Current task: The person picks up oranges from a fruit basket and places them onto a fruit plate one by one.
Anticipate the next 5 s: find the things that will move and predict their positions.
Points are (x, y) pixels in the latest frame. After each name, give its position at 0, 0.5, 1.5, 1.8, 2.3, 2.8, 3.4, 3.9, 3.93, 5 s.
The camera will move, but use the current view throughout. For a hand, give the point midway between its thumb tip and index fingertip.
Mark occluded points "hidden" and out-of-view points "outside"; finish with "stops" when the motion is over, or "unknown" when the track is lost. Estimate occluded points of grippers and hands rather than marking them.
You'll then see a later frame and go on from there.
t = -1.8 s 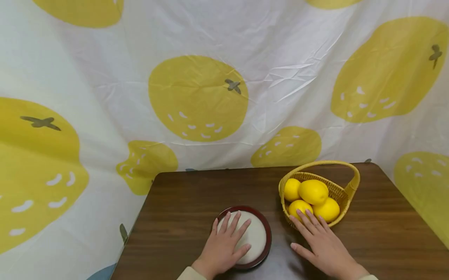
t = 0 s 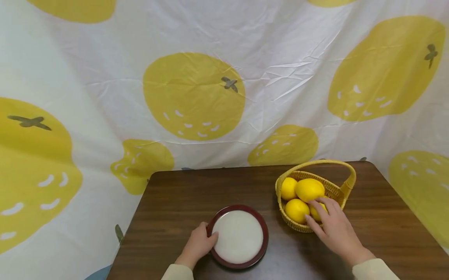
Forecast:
yellow-orange citrus fruit: (310, 191) (310, 191) (310, 191) (310, 190) (309, 190) (309, 191) (309, 191) (311, 194) (311, 194) (304, 201)
right hand: (297, 204) (303, 190) (300, 178) (298, 177) (294, 181) (294, 182) (296, 183) (299, 185) (299, 185) (291, 192)

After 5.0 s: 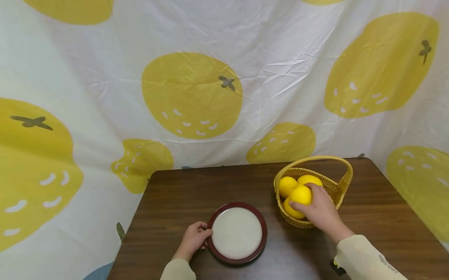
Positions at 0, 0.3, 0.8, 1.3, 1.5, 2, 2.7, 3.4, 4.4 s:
yellow-orange citrus fruit: (302, 198) (298, 200) (290, 203) (286, 205) (282, 207) (275, 212) (265, 214) (260, 215) (251, 213)
right hand: (289, 188) (286, 191) (279, 194) (276, 196) (273, 197) (265, 201) (255, 205) (251, 208) (244, 206)

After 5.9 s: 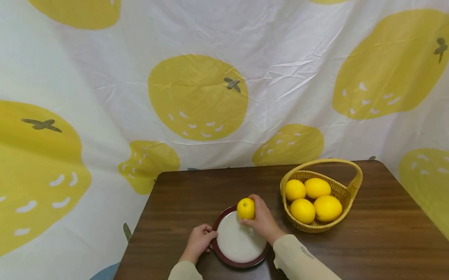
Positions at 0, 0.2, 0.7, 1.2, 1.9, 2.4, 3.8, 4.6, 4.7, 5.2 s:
right hand: (240, 204) (239, 203) (238, 203) (241, 203) (244, 203) (247, 202) (267, 203) (288, 201) (289, 201) (295, 201)

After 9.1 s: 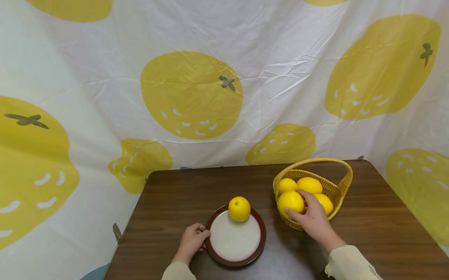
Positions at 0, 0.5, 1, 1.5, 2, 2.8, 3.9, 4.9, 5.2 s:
yellow-orange citrus fruit: (291, 205) (287, 208) (280, 211) (273, 215) (267, 219) (254, 225) (243, 230) (232, 235) (229, 234)
right hand: (283, 195) (279, 198) (271, 201) (264, 205) (257, 208) (246, 214) (236, 219) (225, 223) (222, 223)

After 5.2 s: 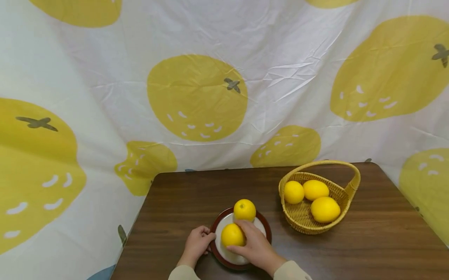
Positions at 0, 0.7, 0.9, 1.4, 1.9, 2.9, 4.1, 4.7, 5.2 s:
yellow-orange citrus fruit: (234, 236) (227, 229) (226, 228) (224, 225) stops
right hand: (226, 225) (221, 219) (219, 218) (218, 215) (216, 213) (220, 216) (231, 222) (240, 222) (247, 222)

